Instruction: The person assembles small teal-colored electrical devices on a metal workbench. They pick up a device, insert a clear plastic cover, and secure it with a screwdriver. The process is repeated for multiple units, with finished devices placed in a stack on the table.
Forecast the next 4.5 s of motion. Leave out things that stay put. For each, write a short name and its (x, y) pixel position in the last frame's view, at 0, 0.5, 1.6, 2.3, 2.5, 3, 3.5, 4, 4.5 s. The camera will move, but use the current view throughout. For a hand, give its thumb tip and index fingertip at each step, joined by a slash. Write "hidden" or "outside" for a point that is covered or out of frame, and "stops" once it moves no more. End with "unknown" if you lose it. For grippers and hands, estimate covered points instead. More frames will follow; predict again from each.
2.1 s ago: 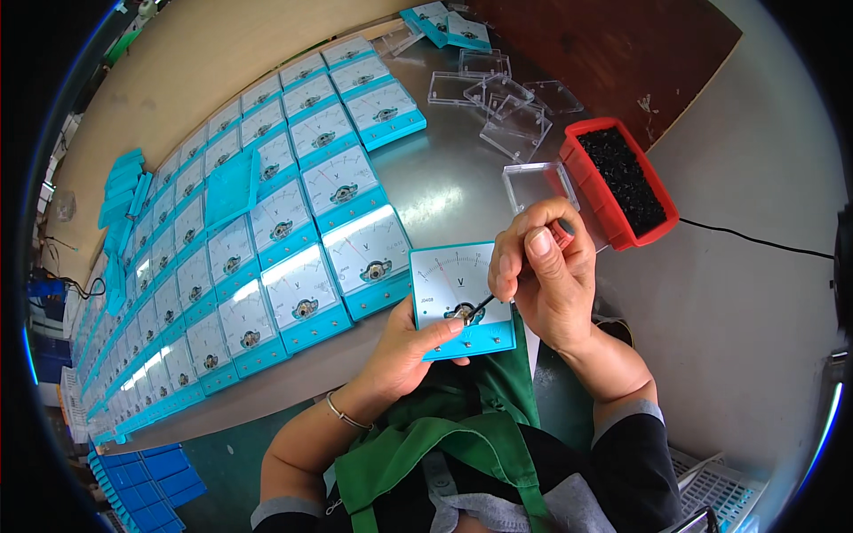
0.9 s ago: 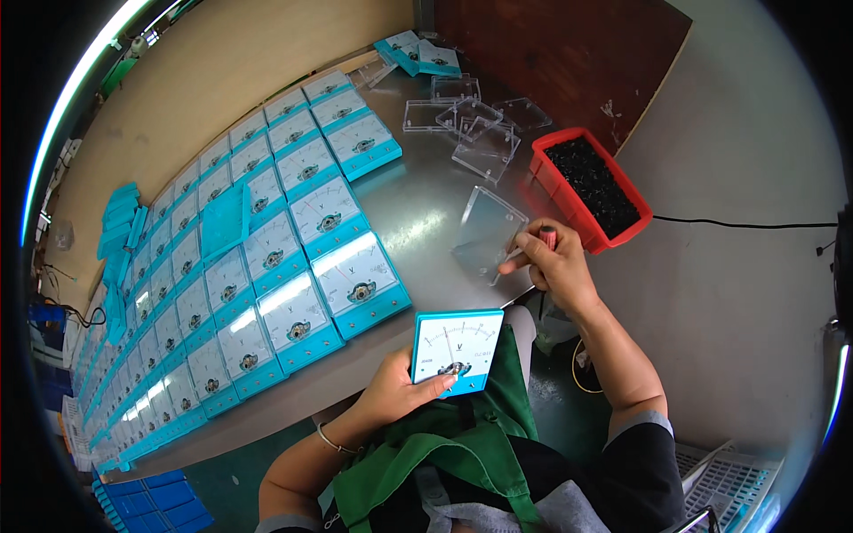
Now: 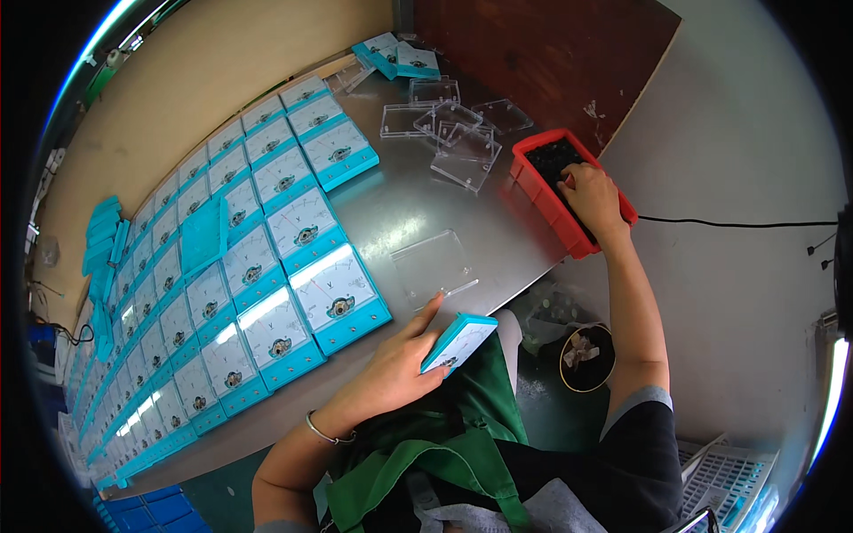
red-handled screwdriver: (556, 221) (608, 184) (462, 296) (438, 279) (455, 272) (465, 275) (457, 275) (495, 273) (455, 318)
teal voltmeter with white dial: (458, 344) (457, 351) (448, 361) (460, 365) (456, 363) (448, 364) (413, 366) (370, 335) (398, 334)
clear plastic cover: (435, 269) (434, 275) (420, 283) (425, 283) (425, 284) (420, 286) (410, 286) (448, 263) (389, 315)
small black plug: hidden hidden (440, 306) (439, 308) (439, 309) (430, 310) (424, 308) (450, 284) (394, 341)
left hand: (444, 369)/(446, 340) (439, 380)/(446, 345) (435, 389)/(444, 353) (437, 393)/(449, 361) (435, 391)/(447, 358) (429, 391)/(438, 359) (409, 394)/(408, 355) (369, 359)/(372, 326) (329, 324)/(379, 313)
right hand: (566, 183)/(569, 178) (563, 161)/(559, 151) (451, 308)/(443, 300) (449, 302)/(442, 287) (431, 295)/(427, 272) (447, 269)/(431, 272) (431, 257)/(422, 255) (468, 299)/(461, 244) (427, 362)/(404, 306)

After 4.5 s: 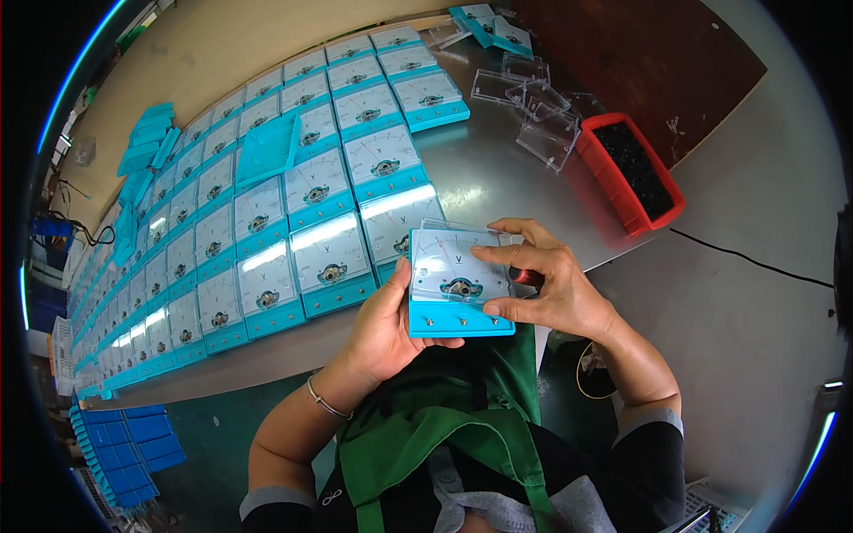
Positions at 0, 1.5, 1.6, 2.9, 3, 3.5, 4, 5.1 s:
red-handled screwdriver: (528, 277) (426, 254) (404, 246) (539, 229) (539, 233) (537, 257) (534, 288) hidden
teal voltmeter with white dial: (461, 284) (320, 238) (309, 233) (414, 287) (412, 282) (413, 287) (458, 245) (458, 151)
clear plastic cover: (461, 261) (296, 236) (287, 235) (386, 279) (385, 272) (386, 283) (444, 254) (455, 142)
teal back case: (268, 149) (268, 149) (268, 149) (501, 216) (487, 234) (452, 264) (483, 230) hidden
left hand: (394, 258)/(445, 259) (345, 275)/(268, 203) (329, 269)/(261, 202) (419, 324)/(405, 213) (419, 308)/(403, 210) (422, 309)/(393, 214) (495, 305)/(440, 191) (458, 195)/(464, 150)
right hand: (489, 316)/(480, 254) (376, 281)/(388, 255) (354, 289)/(363, 262) (507, 257)/(510, 190) (510, 267)/(489, 205) (479, 308)/(458, 230) (491, 329)/(496, 229) (478, 60)/(498, 53)

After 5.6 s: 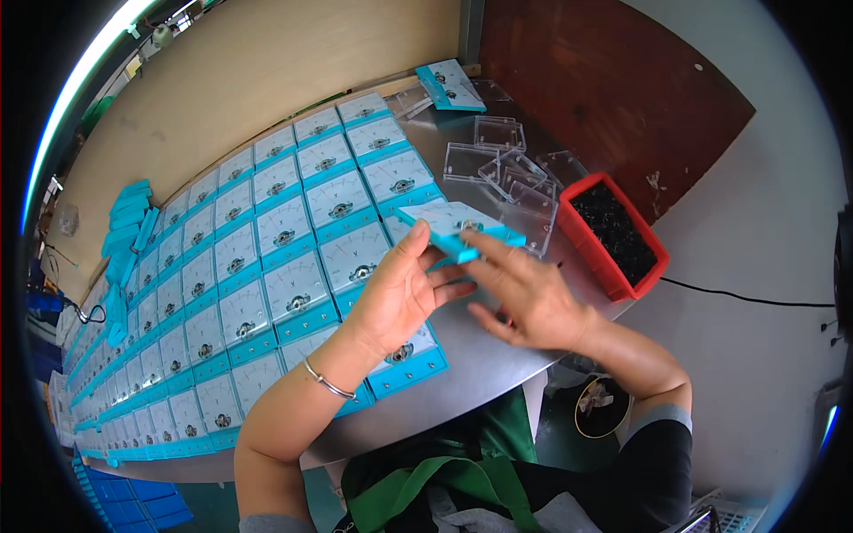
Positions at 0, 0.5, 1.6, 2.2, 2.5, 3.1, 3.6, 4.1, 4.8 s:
red-handled screwdriver: (507, 317) (527, 375) (565, 304) (557, 320) (553, 329) (544, 347) (527, 362) stops
teal voltmeter with white dial: (460, 229) (467, 380) (475, 405) (525, 405) (516, 410) (511, 417) stops
clear plastic cover: (528, 227) (528, 227) (515, 261) (511, 331) (497, 334) stops
left hand: (423, 235)/(451, 230) (445, 374)/(459, 351) (467, 423)/(469, 400) (503, 421)/(520, 387) (495, 425)/(512, 389) (490, 431)/(511, 393) (487, 433)/(506, 399) (490, 434)/(506, 402) (483, 433)/(497, 400)
right hand: (485, 288)/(474, 253) (569, 308)/(549, 297) (522, 297)/(526, 284) (594, 261)/(595, 256) (614, 241)/(619, 236) (528, 358)/(531, 342) (506, 374)/(519, 362) (511, 364)/(515, 344) (510, 362)/(510, 352)

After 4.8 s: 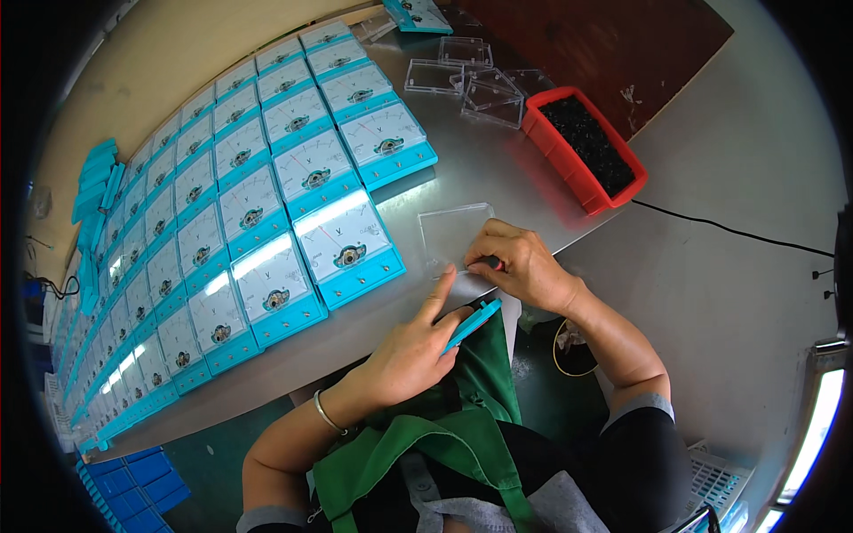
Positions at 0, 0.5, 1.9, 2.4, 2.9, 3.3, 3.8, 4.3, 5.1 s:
red-handled screwdriver: (500, 265) (505, 273) (532, 241) (511, 231) (521, 210) (518, 265) (492, 289) (525, 274) hidden
teal voltmeter with white dial: (472, 325) (475, 325) (471, 326) (475, 333) (421, 313) (397, 285) (422, 300) (402, 294) (438, 321)
clear plastic cover: (458, 239) (462, 239) (459, 240) (454, 243) (456, 236) (451, 240) (419, 279) (399, 279) (438, 307)
small black plug: (467, 269) (466, 271) (471, 266) (465, 264) (461, 269) (458, 272) (423, 306) hidden hidden
left hand: (452, 354)/(465, 315) (453, 355)/(468, 316) (450, 353)/(466, 319) (449, 358)/(468, 323) (416, 338)/(417, 298) (374, 291)/(393, 271) (354, 282)/(408, 278) (394, 327)/(397, 283) (420, 356)/(430, 309)
right hand: (477, 271)/(476, 259) (477, 275)/(481, 264) (523, 209)/(514, 200) (493, 209)/(482, 206) (489, 230)/(474, 191) (476, 305)/(473, 227) (456, 331)/(435, 274) (466, 297)/(456, 259) (443, 348)/(440, 335)

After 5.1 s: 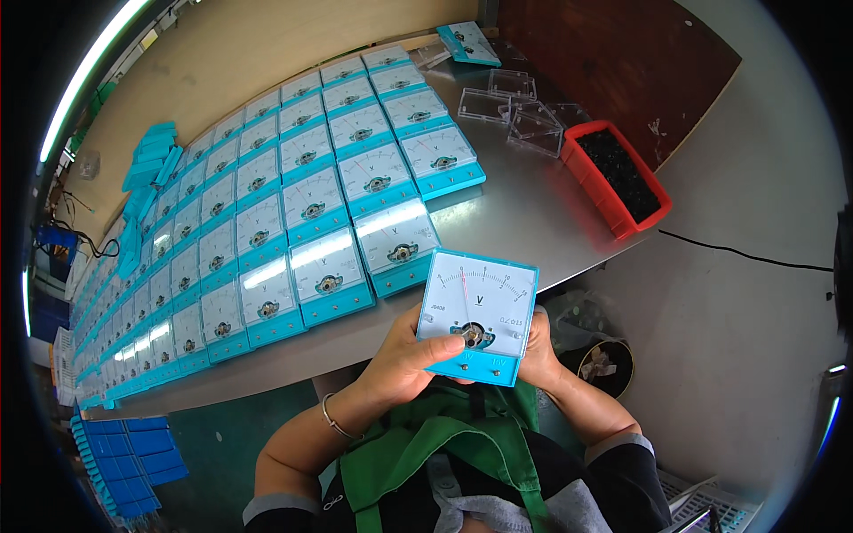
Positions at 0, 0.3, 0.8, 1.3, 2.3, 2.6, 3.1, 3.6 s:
red-handled screwdriver: hidden hidden (499, 305) (359, 269) (163, 219) (184, 180) (404, 186) hidden
teal voltmeter with white dial: (476, 317) (472, 315) (430, 289) (281, 291) (174, 348) (184, 346) (298, 321) (354, 293)
clear plastic cover: (477, 302) (473, 299) (427, 275) (248, 299) hidden hidden (252, 305) (327, 284)
teal back case: hidden hidden (125, 258) (125, 258) (138, 239) (152, 210) (404, 230) (394, 243)
teal back case: hidden hidden hidden (94, 279) (135, 258) (185, 232) stops
left hand: (458, 341)/(470, 305) (453, 339)/(466, 305) (414, 318)/(413, 276) (241, 324)/(255, 227) (149, 375)/(167, 295) (157, 344)/(169, 286) (244, 337)/(295, 247) (336, 308)/(338, 223)
right hand: (476, 345)/(475, 333) (473, 344)/(470, 332) (470, 306)/(463, 301) (323, 292)/(328, 273) (156, 254)/(148, 258) (185, 195)/(174, 191) (405, 236)/(379, 191) (420, 259)/(404, 208)

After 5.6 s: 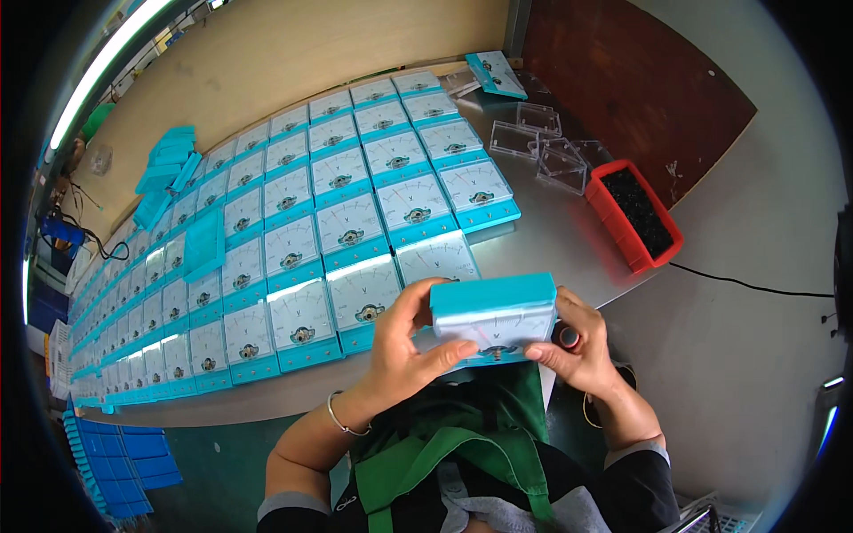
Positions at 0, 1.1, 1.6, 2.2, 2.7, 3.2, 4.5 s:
red-handled screwdriver: (568, 337) hidden (576, 226) (538, 278) (520, 286) hidden hidden
teal voltmeter with white dial: (493, 328) (511, 257) stops
clear plastic cover: (493, 326) (508, 248) stops
teal voltmeter with white dial: (496, 75) (501, 75) (475, 191) (467, 305) (488, 321) (504, 339) (520, 349)
clear plastic cover: (514, 140) (514, 140) (514, 140) (514, 140) (514, 140) (513, 140) (557, 257)
left hand: (475, 351)/(447, 276) (411, 331)/(415, 304) (408, 232)/(461, 233) (461, 320)/(463, 300) (482, 346)/(479, 324) (490, 375)/(494, 348) (495, 377)/(504, 348)
right hand: (525, 352)/(532, 289) (474, 107)/(491, 100) (535, 218)/(526, 206) (570, 243)/(539, 244) (540, 216)/(521, 238) (512, 168)/(509, 160) (634, 219)/(633, 217)

